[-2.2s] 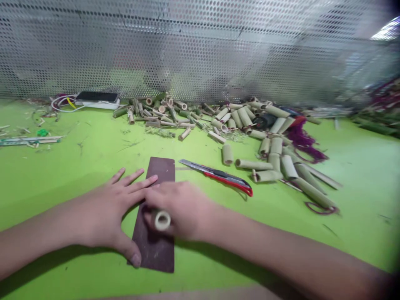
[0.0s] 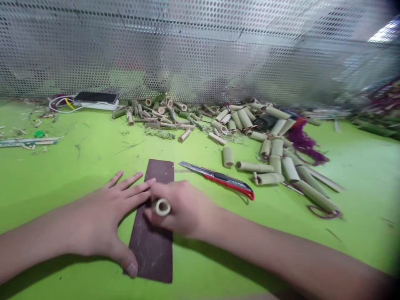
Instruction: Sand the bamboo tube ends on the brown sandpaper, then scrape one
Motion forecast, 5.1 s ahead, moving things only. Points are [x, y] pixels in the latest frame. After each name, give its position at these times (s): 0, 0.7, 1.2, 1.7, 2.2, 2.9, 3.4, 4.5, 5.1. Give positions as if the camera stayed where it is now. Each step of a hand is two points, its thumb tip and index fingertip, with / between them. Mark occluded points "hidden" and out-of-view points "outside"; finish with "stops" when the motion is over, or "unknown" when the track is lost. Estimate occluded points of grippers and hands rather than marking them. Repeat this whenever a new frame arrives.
short green bamboo tube: [162, 208] [169, 191] [165, 203] [164, 204] [166, 202] [184, 173] [183, 171] [160, 189] [157, 192]
brown sandpaper strip: [155, 222] [155, 219] [154, 220] [154, 221] [155, 220] [153, 219] [127, 195] [124, 184] [124, 184]
left hand: [134, 273]/[154, 186] [135, 275]/[154, 186] [132, 273]/[154, 187] [132, 279]/[154, 188] [130, 273]/[155, 187] [127, 274]/[160, 199] [139, 196]/[137, 196] [139, 194]/[145, 198] [138, 195]/[142, 202]
right hand: [149, 221]/[151, 212] [153, 211]/[157, 210] [150, 227]/[151, 217] [152, 224]/[155, 215] [152, 224]/[151, 213] [173, 160]/[188, 183] [173, 160]/[177, 180] [158, 175]/[157, 191] [157, 178]/[155, 193]

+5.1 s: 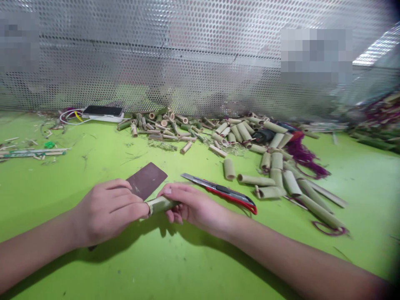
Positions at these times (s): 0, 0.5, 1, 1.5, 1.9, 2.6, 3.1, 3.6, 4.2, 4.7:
short green bamboo tube: [161, 204] [164, 199] [160, 202] [154, 205] [155, 217] [153, 210] [154, 203] [158, 204] [156, 209] [155, 221]
left hand: [143, 207]/[146, 214] [117, 154]/[120, 144] [148, 202]/[145, 213] [140, 202]/[140, 207] [141, 214]/[133, 222] [136, 201]/[141, 202] [125, 176]/[128, 179] [140, 205]/[157, 192] [143, 206]/[148, 207] [142, 227]/[138, 227]
right hand: [161, 190]/[159, 205] [164, 188]/[161, 200] [162, 192]/[159, 205] [156, 199]/[156, 208] [154, 202]/[170, 219] [147, 218]/[149, 214] [151, 212]/[149, 208] [158, 206]/[149, 209] [156, 213]/[148, 215] [157, 219]/[149, 224]

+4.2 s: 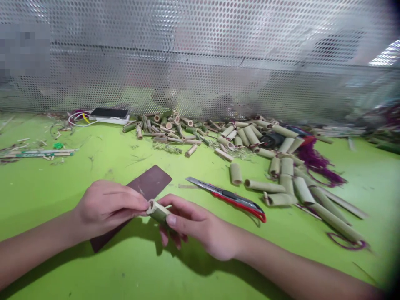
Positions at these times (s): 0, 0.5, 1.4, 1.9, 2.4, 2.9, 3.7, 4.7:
short green bamboo tube: [161, 213] [160, 226] [162, 215] [162, 207] [162, 209] [159, 204] [187, 183] [200, 172]
brown sandpaper strip: [132, 199] [132, 199] [132, 199] [132, 199] [132, 199] [132, 199] [132, 205] [93, 217]
left hand: [148, 210]/[154, 211] [147, 231]/[142, 231] [147, 211]/[151, 209] [147, 206]/[151, 201] [147, 204]/[147, 203] [152, 202]/[160, 197] [142, 194]/[150, 190] [134, 177]/[135, 172]
right hand: [162, 218]/[153, 219] [163, 224]/[153, 228] [164, 222]/[153, 215] [164, 216]/[156, 202] [162, 221]/[156, 205] [154, 215]/[147, 206] [174, 191]/[178, 187] [184, 177]/[184, 176]

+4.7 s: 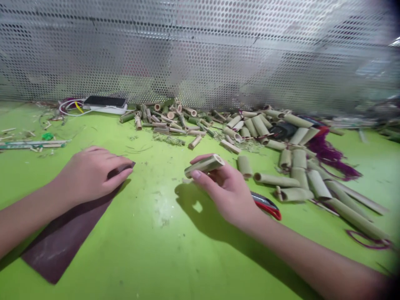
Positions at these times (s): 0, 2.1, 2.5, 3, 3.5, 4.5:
short green bamboo tube: [204, 165] [174, 179] stops
brown sandpaper strip: [84, 217] [95, 201] stops
red and black utility knife: [258, 201] hidden [237, 189] [231, 181] [235, 181] [232, 181]

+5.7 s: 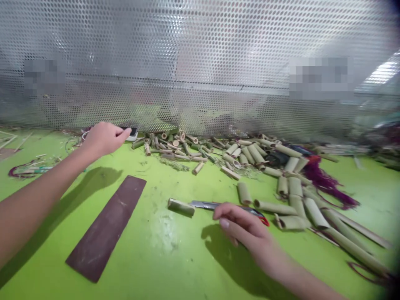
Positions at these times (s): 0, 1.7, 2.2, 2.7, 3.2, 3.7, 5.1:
red and black utility knife: [230, 210] [210, 207] stops
left hand: [131, 132]/[115, 147] [207, 165]/[216, 144] [144, 131]/[154, 137] [118, 142]/[111, 131] [135, 140]/[131, 134] [119, 123]/[114, 128] [178, 219]/[183, 199]
right hand: [218, 216]/[216, 227] [219, 142]/[173, 134] [189, 157]/[185, 144] [201, 192]/[194, 184] [202, 194]/[194, 191] [203, 195]/[194, 194] [186, 212]/[185, 205]

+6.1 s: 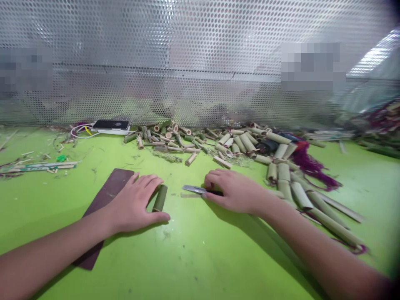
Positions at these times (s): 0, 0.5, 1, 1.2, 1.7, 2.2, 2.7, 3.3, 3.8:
short green bamboo tube: [160, 199] [159, 198] [162, 204] [162, 205] stops
red and black utility knife: [212, 193] [207, 183] [188, 202] [187, 201] [183, 206] [182, 208] [184, 205] stops
left hand: [169, 214]/[165, 181] [169, 215]/[168, 183] [171, 222]/[171, 189] [170, 225]/[170, 188] [172, 228]/[172, 189] [167, 227]/[171, 186] stops
right hand: [202, 191]/[209, 192] [198, 182]/[197, 184] [181, 206]/[180, 204] [181, 204]/[181, 204] [178, 207]/[176, 204] [177, 211]/[175, 209] [176, 209]/[174, 207] stops

